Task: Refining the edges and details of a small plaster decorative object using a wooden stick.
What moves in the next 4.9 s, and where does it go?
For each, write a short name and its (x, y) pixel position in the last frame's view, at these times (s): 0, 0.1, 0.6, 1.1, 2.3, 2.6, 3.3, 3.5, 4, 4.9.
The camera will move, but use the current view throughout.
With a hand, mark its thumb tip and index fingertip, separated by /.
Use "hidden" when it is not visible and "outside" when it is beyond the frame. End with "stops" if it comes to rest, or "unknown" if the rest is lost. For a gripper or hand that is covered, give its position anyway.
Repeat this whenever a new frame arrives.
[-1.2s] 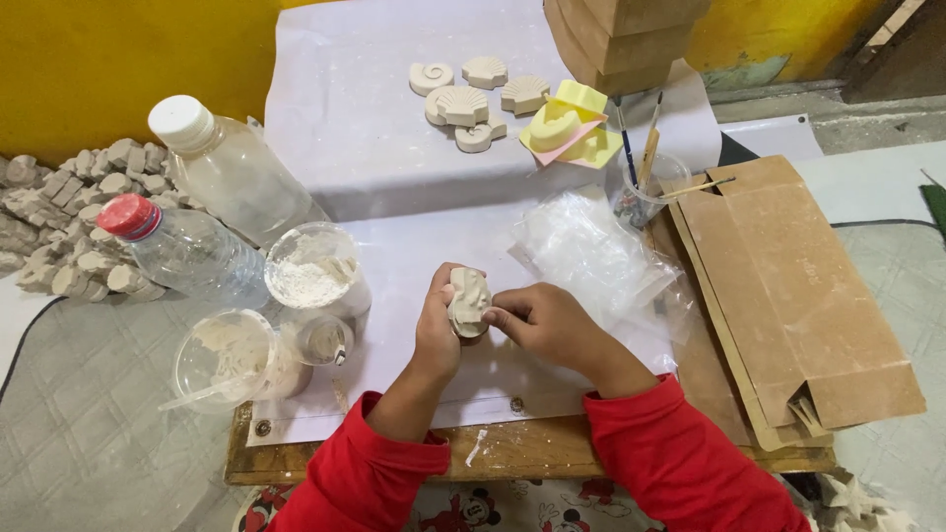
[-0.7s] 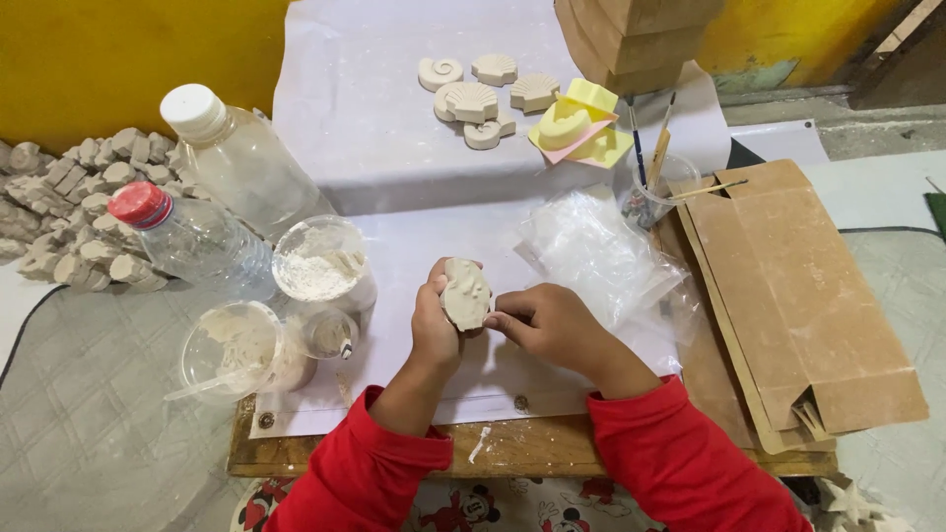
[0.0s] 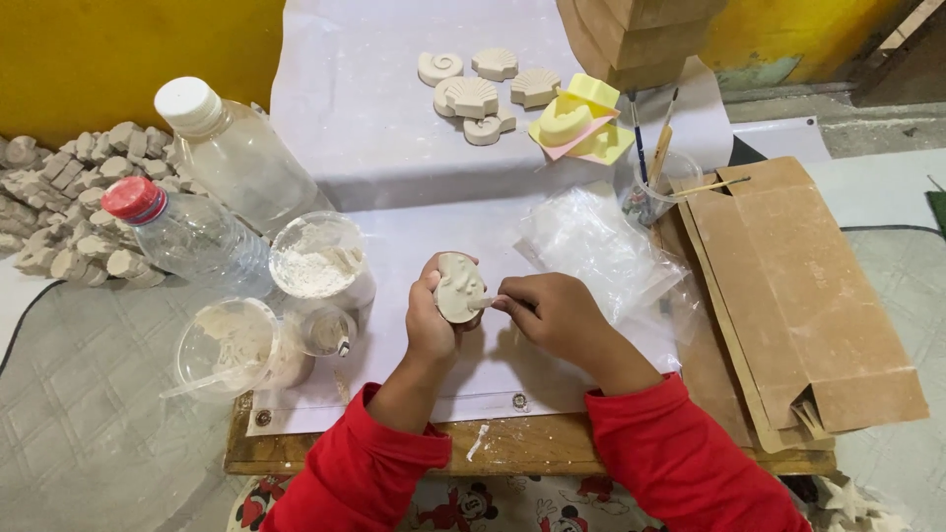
right hand: (496, 294)/(511, 316) (493, 297)/(507, 321) (500, 295)/(504, 313) (507, 295)/(511, 313) (496, 301)/(500, 321) (496, 301)/(504, 320) (497, 299)/(505, 319) (499, 297)/(505, 317) (491, 305)/(492, 321) (507, 280)/(499, 300)

